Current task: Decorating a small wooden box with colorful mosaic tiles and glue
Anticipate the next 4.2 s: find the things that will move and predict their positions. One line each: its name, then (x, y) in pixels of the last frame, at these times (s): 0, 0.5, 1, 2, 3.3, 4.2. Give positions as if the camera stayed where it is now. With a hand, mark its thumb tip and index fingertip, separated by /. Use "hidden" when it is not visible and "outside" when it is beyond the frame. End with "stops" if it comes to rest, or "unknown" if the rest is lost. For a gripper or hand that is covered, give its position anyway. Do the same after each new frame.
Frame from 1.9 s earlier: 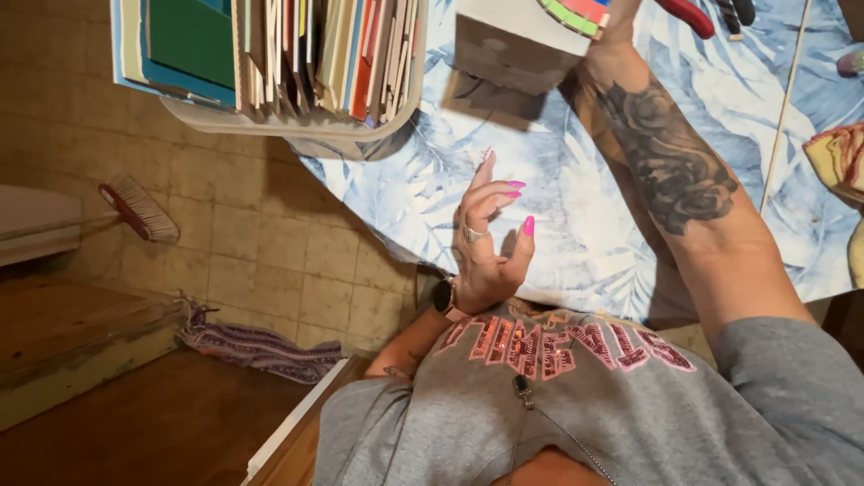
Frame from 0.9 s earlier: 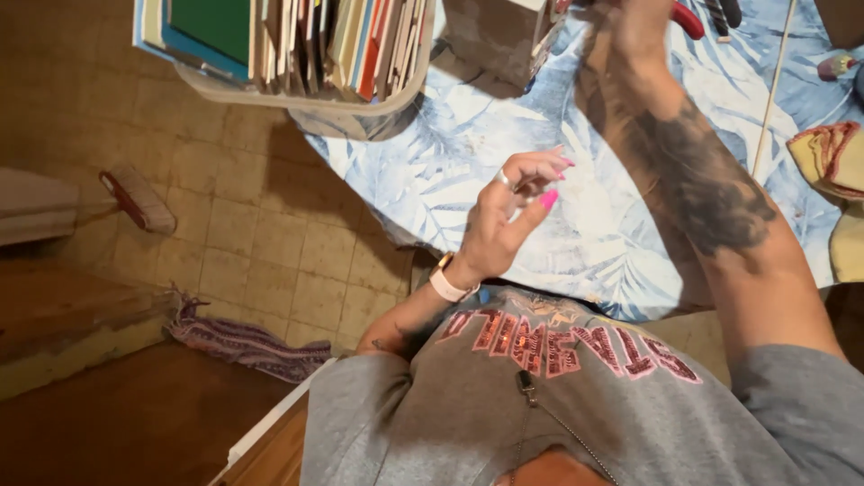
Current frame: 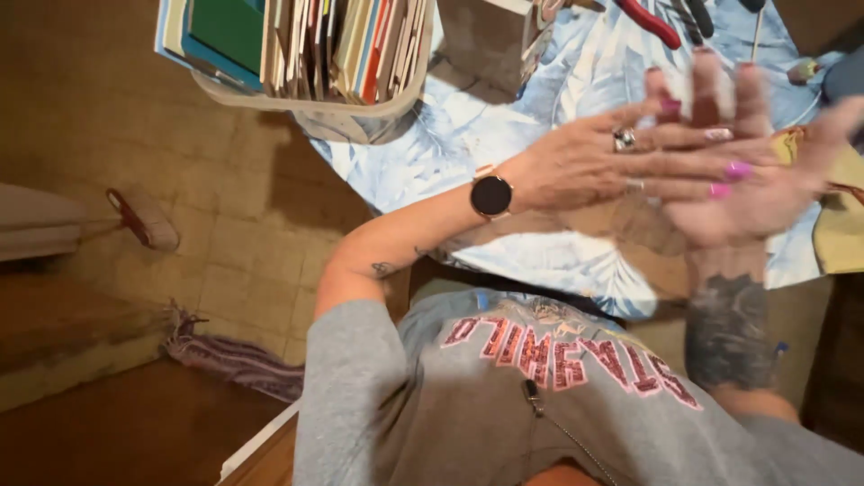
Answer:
white glue bottle: hidden hidden hidden (589, 102) (577, 181) (584, 177)
left hand: (637, 149)/(719, 169) (647, 14)/outside unknown
right hand: (847, 94)/(731, 56) (719, 75)/(711, 85) (666, 81)/(677, 70) (650, 147)/(663, 115) (714, 117)/(692, 108) (701, 112)/(685, 113)

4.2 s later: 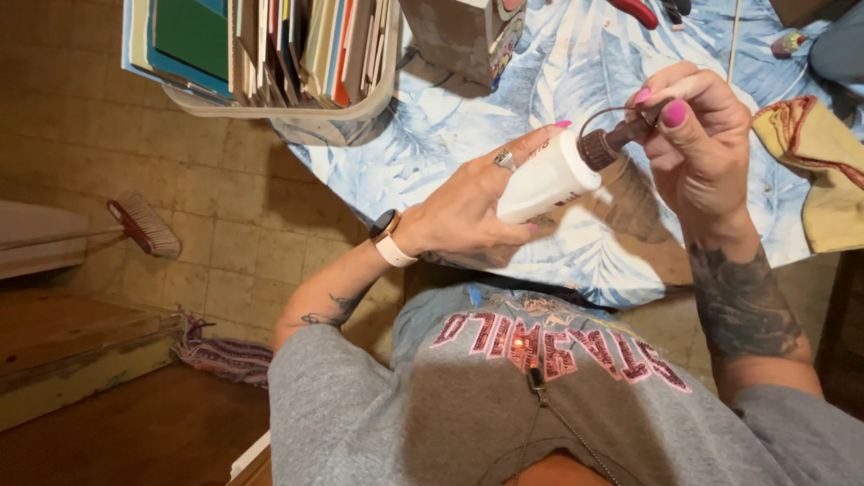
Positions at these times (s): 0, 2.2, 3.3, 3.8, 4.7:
white glue bottle: (556, 175) hidden hidden outside outside
left hand: (547, 231)/(548, 183) (542, 194)/(560, 146) (519, 191)/(538, 142) (488, 53)/outside (432, 29)/outside

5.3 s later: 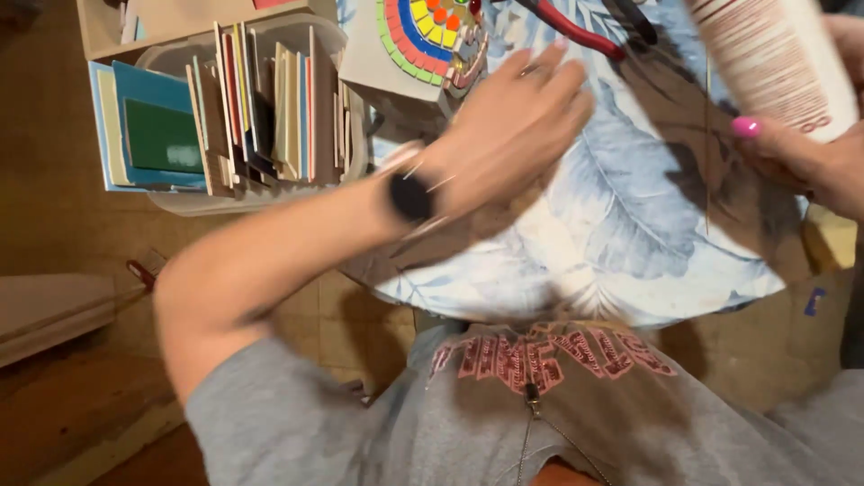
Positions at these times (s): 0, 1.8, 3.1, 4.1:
white glue bottle: (772, 57) outside (591, 96) (591, 96)
red-handled tile nippers: (560, 24) (654, 39) (616, 38) (616, 38)
left hand: (551, 120)/(582, 93) (642, 48)/(625, 39) (595, 158)/(577, 151) (513, 200)/(500, 188)
right hand: (743, 124)/(784, 57) (814, 205)/outside outside (579, 172)/(616, 41)

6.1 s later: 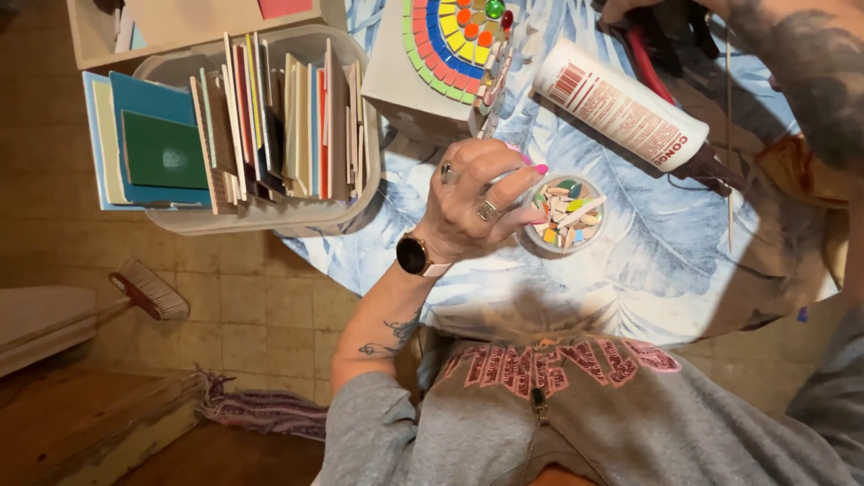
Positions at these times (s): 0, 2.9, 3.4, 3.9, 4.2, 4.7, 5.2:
handful of tile scraps: hidden (535, 231) (505, 241) (491, 252) (493, 253) (513, 254) (534, 255)
left hand: (542, 223)/(539, 171) (499, 197)/(546, 185) (470, 220)/(506, 199) (454, 233)/(489, 207) (462, 238)/(494, 207) (474, 221)/(535, 188) (475, 223)/(537, 184)

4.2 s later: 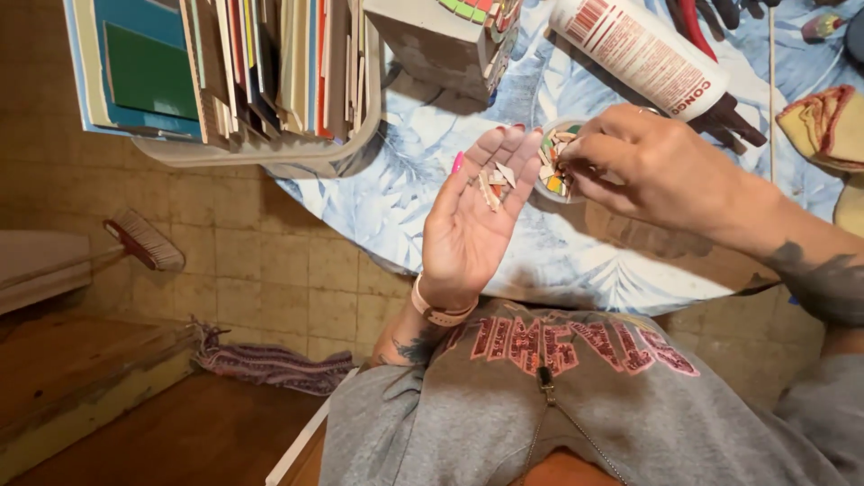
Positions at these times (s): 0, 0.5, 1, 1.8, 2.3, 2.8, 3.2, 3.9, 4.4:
handful of tile scraps: (495, 184) (516, 184) (538, 185) (551, 169) (523, 156) (518, 155) (518, 156) hidden hidden
left hand: (464, 166)/(500, 134) (478, 148)/(545, 116) (479, 147)/(547, 111) (482, 146)/(551, 116) (469, 152)/(526, 108) (464, 149)/(523, 107) (464, 151)/(523, 108) (525, 175)/(560, 122) (566, 227)/(575, 115)
right hand: (573, 176)/(571, 156) (540, 209)/(515, 163) (559, 200)/(542, 183) (563, 189)/(574, 170) (575, 171)/(578, 159) (582, 154)/(568, 134) (637, 143)/(586, 119) (581, 149)/(589, 135) (574, 234)/(574, 102)

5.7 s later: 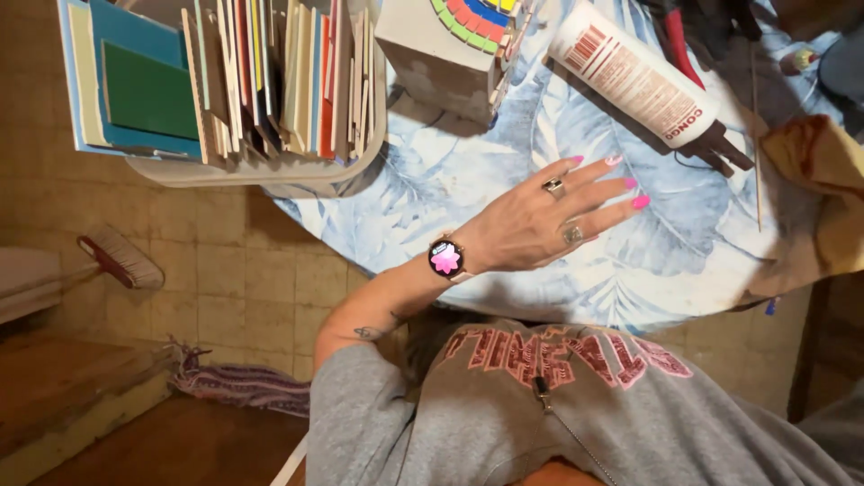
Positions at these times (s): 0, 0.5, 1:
left hand: (599, 220)/(638, 205) (593, 212)/(627, 184) (591, 217)/(619, 197)

